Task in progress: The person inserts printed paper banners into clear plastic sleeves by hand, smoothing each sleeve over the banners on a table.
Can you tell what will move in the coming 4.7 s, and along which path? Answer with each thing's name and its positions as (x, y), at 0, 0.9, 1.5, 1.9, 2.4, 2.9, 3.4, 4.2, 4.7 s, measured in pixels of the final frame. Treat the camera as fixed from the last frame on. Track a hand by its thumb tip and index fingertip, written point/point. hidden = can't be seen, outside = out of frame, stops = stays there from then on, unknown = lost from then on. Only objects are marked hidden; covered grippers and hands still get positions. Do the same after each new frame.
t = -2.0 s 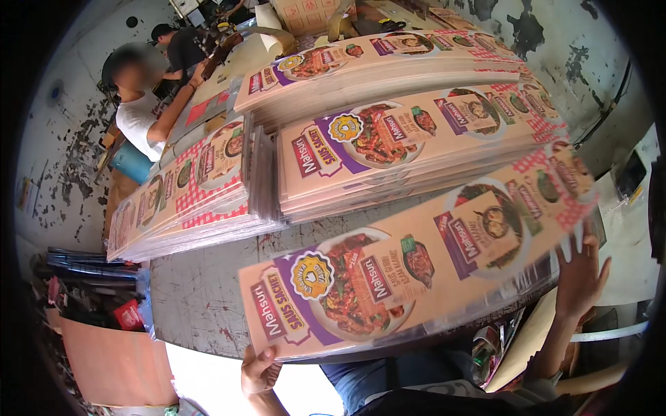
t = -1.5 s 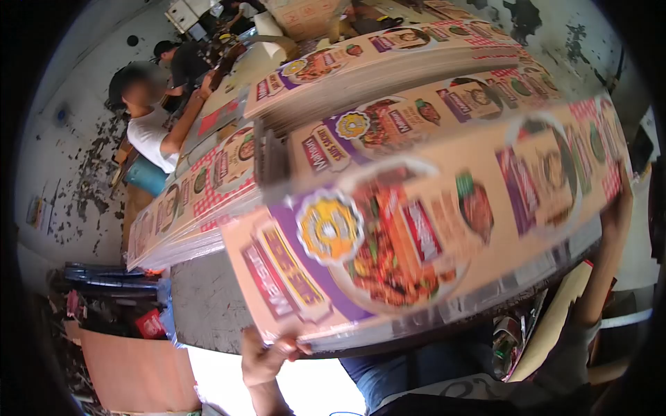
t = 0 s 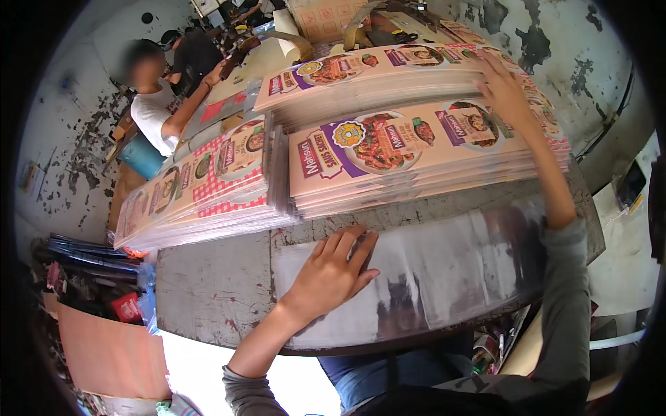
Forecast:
printed Mahsuri paper banner: (379, 59) (382, 62) (381, 64) (393, 50) (244, 41) (173, 140) (309, 191) (445, 204) (446, 208)
clear plastic sleeve: (432, 272) (432, 272) (432, 272) (436, 273) (438, 281) (437, 286) (439, 289) (430, 290) (425, 295)
left hand: (373, 273)/(373, 235) (369, 266)/(367, 241) (367, 267)/(370, 242) (363, 263)/(356, 250) (363, 271)/(370, 256) (371, 289)/(381, 275) (313, 295)/(307, 292) (280, 277)/(271, 261) (278, 273)/(263, 258)
right hand: (478, 80)/(475, 59) (470, 80)/(473, 69) (447, 86)/(460, 50) (465, 52)/(486, 43) (394, 58)/(408, 46) (325, 144)/(368, 112) (440, 174)/(464, 143) (519, 180)/(535, 159) (522, 183)/(527, 161)

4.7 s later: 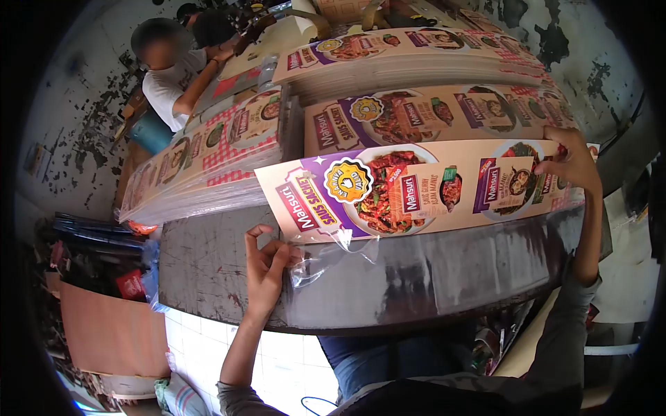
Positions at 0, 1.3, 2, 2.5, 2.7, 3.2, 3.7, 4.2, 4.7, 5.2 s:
printed Mahsuri paper banner: (460, 186) (468, 175) (464, 175) (458, 180) (457, 180) (458, 186) (460, 189) (458, 192) (460, 194) (459, 198)
left hand: (284, 246)/(269, 229) (287, 248)/(274, 223) (279, 244)/(265, 224) (317, 181)/(308, 150) (317, 173)/(306, 156) (309, 184)/(302, 159) (317, 181)/(303, 167) (317, 184)/(300, 173) (306, 196)/(303, 175) (317, 185)/(298, 183)
right hand: (535, 171)/(542, 149) (494, 161)/(512, 130) (487, 165)/(505, 132) (485, 174)/(507, 135) (484, 171)/(507, 134) (486, 176)/(506, 141) (488, 180)/(510, 144) (486, 179)/(511, 148) stops

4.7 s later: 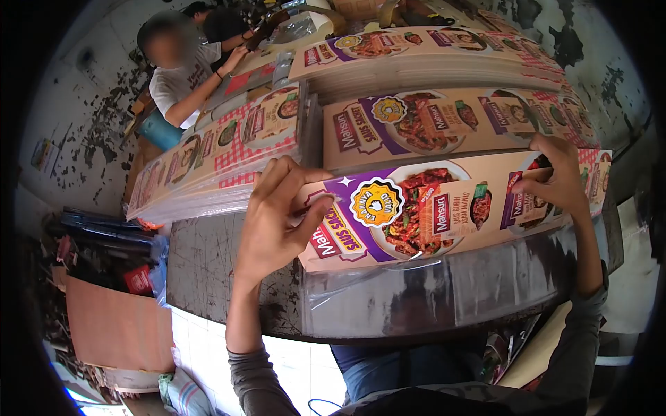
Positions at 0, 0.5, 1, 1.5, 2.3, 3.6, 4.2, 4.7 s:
left hand: (326, 201)/(323, 179) (339, 190)/(318, 187) (319, 210)/(319, 190) (338, 207)/(317, 202) (319, 215)/(318, 198) (327, 212)/(316, 204) (324, 230)/(321, 201) (321, 211)/(312, 197)

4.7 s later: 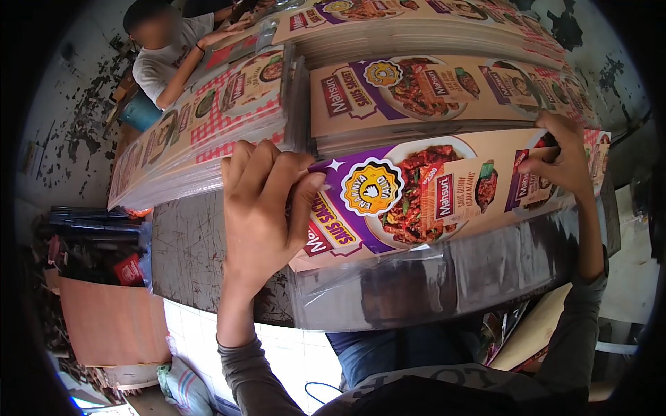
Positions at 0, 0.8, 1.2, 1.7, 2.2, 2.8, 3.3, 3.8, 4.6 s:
printed Mahsuri paper banner: (492, 184) (492, 184) (526, 135) (552, 243) (532, 239) (518, 235) (522, 239) stops
left hand: (308, 182)/(297, 165) (316, 192)/(304, 162) (296, 145)/(264, 137) (402, 267)/(392, 245) (396, 254)/(402, 238) (388, 258)/(399, 250) (392, 257)/(400, 252) (391, 255)/(400, 247) (396, 247)/(402, 240)
right hand: (518, 168)/(536, 130) (515, 166)/(534, 131) (546, 114)/(578, 81) (572, 208)/(575, 178) (473, 256)/(469, 236) (434, 254)/(434, 243) stops

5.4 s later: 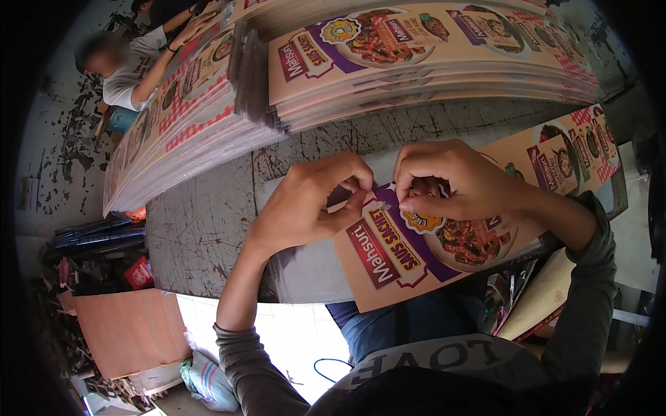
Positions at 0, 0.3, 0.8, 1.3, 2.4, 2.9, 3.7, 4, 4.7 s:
left hand: (358, 202)/(367, 187) (368, 211)/(374, 199) (369, 201)/(368, 189) (335, 175)/(328, 168) (339, 175)/(354, 163) stops
right hand: (406, 210)/(409, 197) (406, 210)/(409, 197) (406, 210)/(409, 197) (409, 229)/(400, 212) (385, 219)/(386, 211) (404, 215)/(396, 200) (396, 206)/(386, 192) (393, 207)/(389, 191) (390, 209)/(390, 199)

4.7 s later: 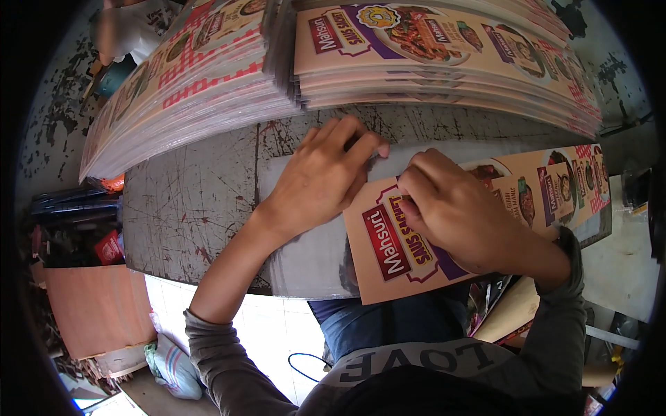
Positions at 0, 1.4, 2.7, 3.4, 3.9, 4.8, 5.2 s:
printed Mahsuri paper banner: (529, 202) (537, 203) (530, 211) (524, 206) (530, 181) (578, 193) (533, 28)
clear plastic sleeve: (317, 262) (317, 262) (317, 262) (317, 262) (317, 262) (460, 223) (476, 214)
left hand: (354, 160)/(376, 150) (368, 174)/(386, 156) (485, 342)/(512, 263) (356, 282)/(312, 194) (313, 217)/(308, 171) (305, 212)/(305, 217) (300, 218)/(320, 189)

